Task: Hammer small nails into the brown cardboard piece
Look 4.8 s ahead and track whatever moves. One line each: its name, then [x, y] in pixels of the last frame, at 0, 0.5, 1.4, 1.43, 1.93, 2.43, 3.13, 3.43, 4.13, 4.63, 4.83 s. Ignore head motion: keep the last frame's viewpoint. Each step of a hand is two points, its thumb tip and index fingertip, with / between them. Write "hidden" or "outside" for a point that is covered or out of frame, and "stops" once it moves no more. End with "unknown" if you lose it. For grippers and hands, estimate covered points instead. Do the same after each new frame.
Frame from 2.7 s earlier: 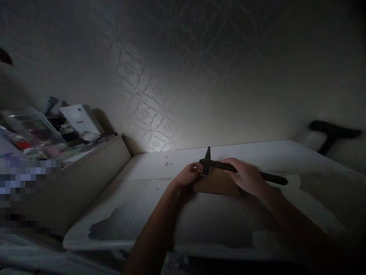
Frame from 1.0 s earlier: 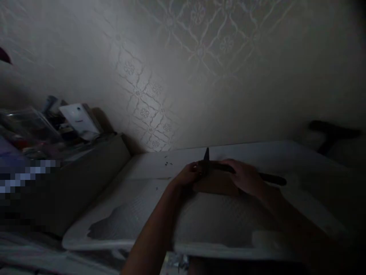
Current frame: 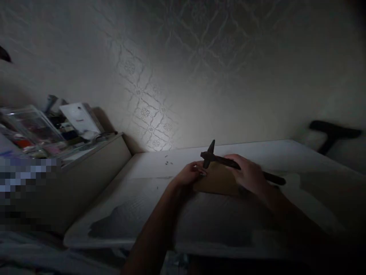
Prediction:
black hammer: [240, 167] [238, 170] [239, 166] [239, 166] [239, 169] [258, 166] [270, 172] [270, 173] [269, 176] stops
left hand: [200, 177]/[204, 169] [199, 177]/[204, 169] [197, 179]/[203, 169] [197, 179]/[203, 169] [197, 178]/[203, 169] [203, 192]/[198, 165] [212, 192]/[201, 167] unknown
right hand: [229, 168]/[223, 160] [227, 170]/[219, 163] [228, 168]/[221, 160] [228, 167]/[221, 160] [228, 170]/[220, 163] [243, 161]/[240, 155] [255, 165]/[253, 163] [253, 163]/[254, 160] [218, 173]/[216, 166] stops

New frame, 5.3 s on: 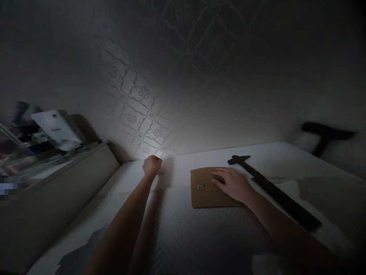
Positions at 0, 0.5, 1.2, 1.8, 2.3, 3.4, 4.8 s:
left hand: [161, 161]/[160, 162] [205, 172]/[206, 172] [208, 185]/[209, 182] [208, 187]/[209, 183] [207, 187]/[208, 184] [206, 186]/[209, 185] [207, 189]/[205, 175]
right hand: [214, 179]/[211, 175] [214, 178]/[211, 174] [215, 179]/[212, 174] [215, 179]/[212, 174] [215, 179]/[213, 174] [215, 179]/[213, 174] [209, 186]/[206, 188]

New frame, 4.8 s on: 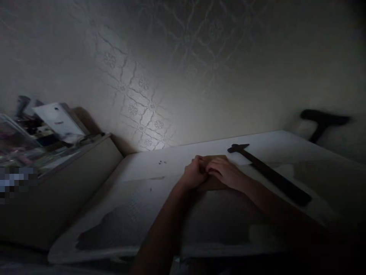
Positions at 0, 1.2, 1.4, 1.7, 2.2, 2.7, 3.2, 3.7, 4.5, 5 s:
black hammer: [264, 169] [264, 169] [264, 169] [264, 169] [264, 169] [264, 169] [264, 169] [264, 169] [263, 167] [261, 159]
left hand: [208, 176]/[206, 163] [204, 185]/[202, 166] stops
right hand: [210, 172]/[207, 174] [210, 171]/[209, 174] [211, 171]/[209, 174] [211, 172]/[209, 175] [211, 172]/[206, 172] [210, 172]/[207, 174] [211, 172]/[208, 174] [211, 172]/[208, 175] [232, 154]/[234, 149] [247, 154]/[244, 148]

